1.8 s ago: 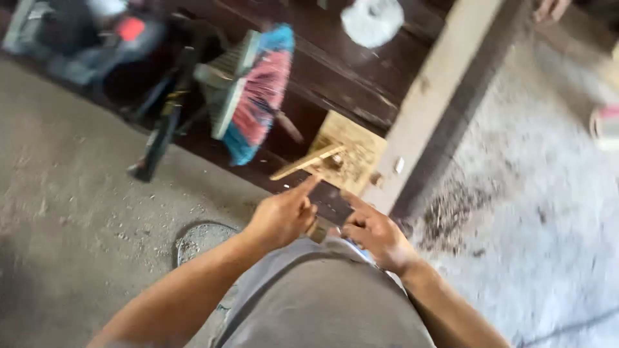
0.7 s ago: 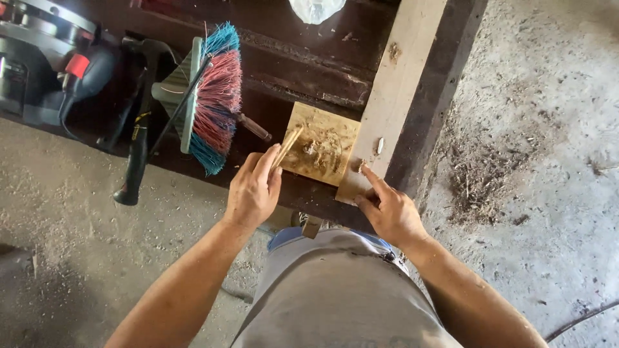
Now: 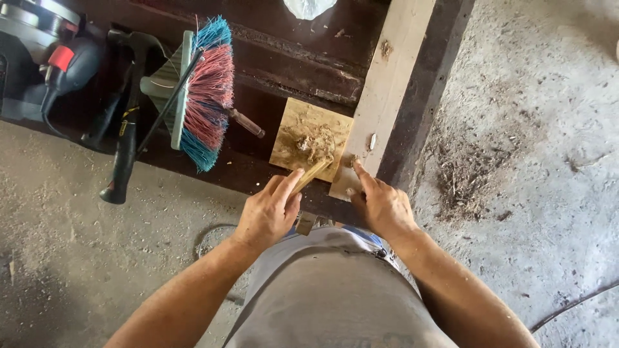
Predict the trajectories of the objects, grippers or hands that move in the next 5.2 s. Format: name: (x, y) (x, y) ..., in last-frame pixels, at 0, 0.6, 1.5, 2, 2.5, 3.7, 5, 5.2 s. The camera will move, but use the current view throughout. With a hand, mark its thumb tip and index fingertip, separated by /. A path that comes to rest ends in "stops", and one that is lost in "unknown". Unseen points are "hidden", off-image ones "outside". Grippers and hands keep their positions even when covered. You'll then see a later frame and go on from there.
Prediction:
flat wooden stick: (307, 178) (324, 183) (326, 180) (330, 174) (333, 173) (331, 182) (330, 190) (331, 182)
left hand: (299, 197)/(303, 173) (314, 202)/(322, 185) (318, 195)/(326, 180) (321, 190)/(328, 178) (325, 190)/(332, 175) (315, 199)/(326, 185) (314, 210)/(323, 197) (320, 198)/(327, 185)
right hand: (353, 200)/(355, 167) (351, 196)/(357, 167) (363, 188)/(363, 164) (358, 189)/(362, 159) (359, 186)/(364, 158) (364, 186)/(366, 176) (367, 185)/(372, 185) (366, 186)/(372, 186)

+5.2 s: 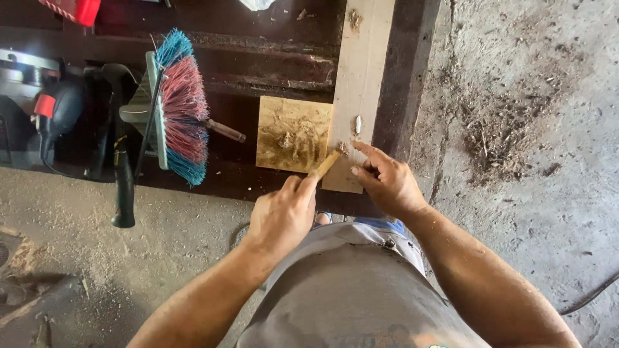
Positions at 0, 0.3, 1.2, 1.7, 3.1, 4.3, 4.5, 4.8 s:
flat wooden stick: (318, 174) (317, 177) (325, 179) (329, 169) (275, 195) (256, 168) (260, 159) (257, 156)
left hand: (311, 192)/(316, 178) (319, 204)/(318, 179) (309, 203)/(327, 185) (325, 205)/(329, 174) (254, 210)/(268, 199) (234, 200)/(237, 183) (242, 189)/(242, 171) (241, 180)/(239, 163)
right hand: (352, 173)/(361, 172) (354, 172)/(361, 176) (359, 167)/(358, 158) (358, 168)/(359, 164) (306, 208)/(292, 178) (293, 175)/(291, 137) (279, 171)/(281, 132) (288, 177)/(300, 150)

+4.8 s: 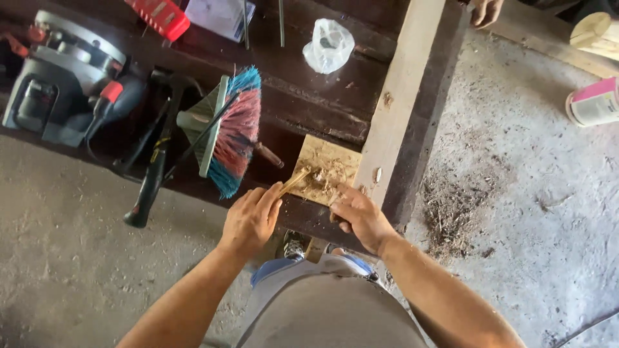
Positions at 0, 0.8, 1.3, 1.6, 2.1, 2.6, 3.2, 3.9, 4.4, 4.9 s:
flat wooden stick: (288, 186) (275, 188) stops
left hand: (280, 202)/(281, 186) (283, 236)/(281, 211) (302, 260)/(304, 234) (322, 271)/(319, 241) (242, 229)/(243, 194) (192, 226)/(206, 210) (227, 229)/(238, 210) (269, 230)/(277, 212) (261, 234)/(269, 215) (238, 241)/(248, 221)
right hand: (333, 205)/(337, 187) (345, 216)/(328, 238) (365, 236)/(342, 256) (389, 241)/(358, 211) (361, 236)/(348, 205) (310, 226)/(323, 202) (315, 206)/(330, 184) (322, 195)/(333, 175) (320, 195)/(336, 171) (315, 201)/(334, 178)

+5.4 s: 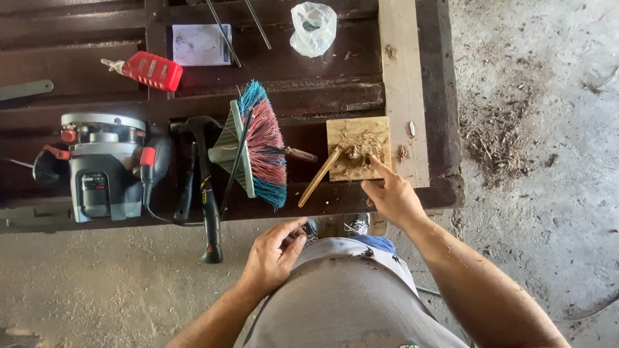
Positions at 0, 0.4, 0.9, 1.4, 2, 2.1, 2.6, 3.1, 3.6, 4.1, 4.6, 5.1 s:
left hand: (303, 240)/(304, 220) (299, 245)/(302, 226) (298, 249)/(300, 230) (305, 247)/(307, 229) (303, 245)/(307, 231) (303, 244)/(307, 230) (303, 243)/(306, 230) (301, 242)/(305, 229) (302, 239)/(306, 225) (335, 188)/(349, 196) (349, 185)/(355, 193) (355, 166)/(369, 170)
right hand: (363, 182)/(373, 158) (362, 187)/(373, 160) (366, 185)/(376, 164) (362, 175)/(366, 154) (358, 161)/(363, 156) (357, 161)/(362, 155) (359, 160)/(363, 156) (361, 160)/(365, 155) (361, 158)/(363, 156) (346, 197)/(345, 186) (359, 188)/(359, 176) (365, 174)/(365, 162)

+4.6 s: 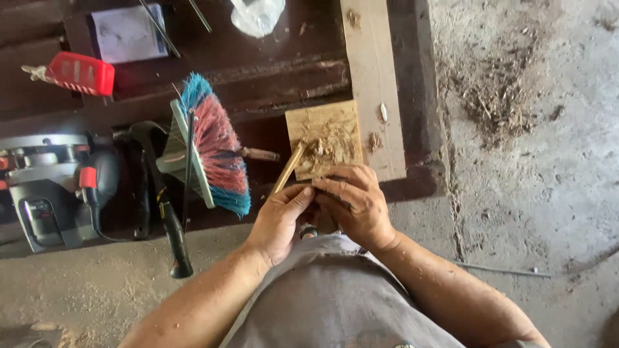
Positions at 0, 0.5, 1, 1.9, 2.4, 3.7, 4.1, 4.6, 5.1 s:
left hand: (311, 188)/(320, 194) (308, 174)/(327, 175) (309, 175)/(321, 179) (322, 174)/(333, 179) (311, 165)/(324, 160) (359, 197)/(363, 191) (422, 192)/(430, 162) (415, 187)/(428, 165) (411, 186)/(422, 170)
right hand: (318, 196)/(315, 183) (320, 182)/(318, 169) (315, 182)/(316, 173) (318, 188)/(323, 179) (320, 185)/(322, 173) (432, 164)/(435, 152) (438, 168)/(450, 124) (438, 165)/(453, 120) (438, 163)/(454, 119)

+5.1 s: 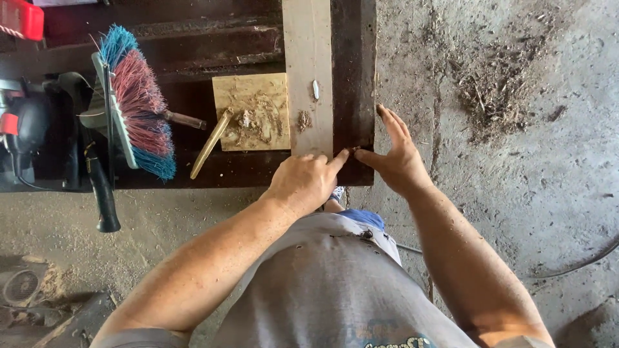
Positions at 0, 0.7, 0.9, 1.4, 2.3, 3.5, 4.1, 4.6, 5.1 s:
left hand: (329, 172)/(344, 157) (334, 168)/(350, 155) (334, 168)/(348, 156) (336, 167)/(349, 153) (335, 168)/(348, 156) (334, 166)/(343, 158) (342, 167)/(356, 157) (343, 163)/(360, 150) (343, 163)/(355, 148)
right hand: (354, 152)/(384, 106) (370, 149)/(386, 114) (365, 143)/(383, 112) (368, 148)/(381, 109) (363, 163)/(362, 149) (361, 166)/(363, 154) (364, 162)/(365, 153) (379, 158)/(379, 143) (365, 161)/(366, 148)

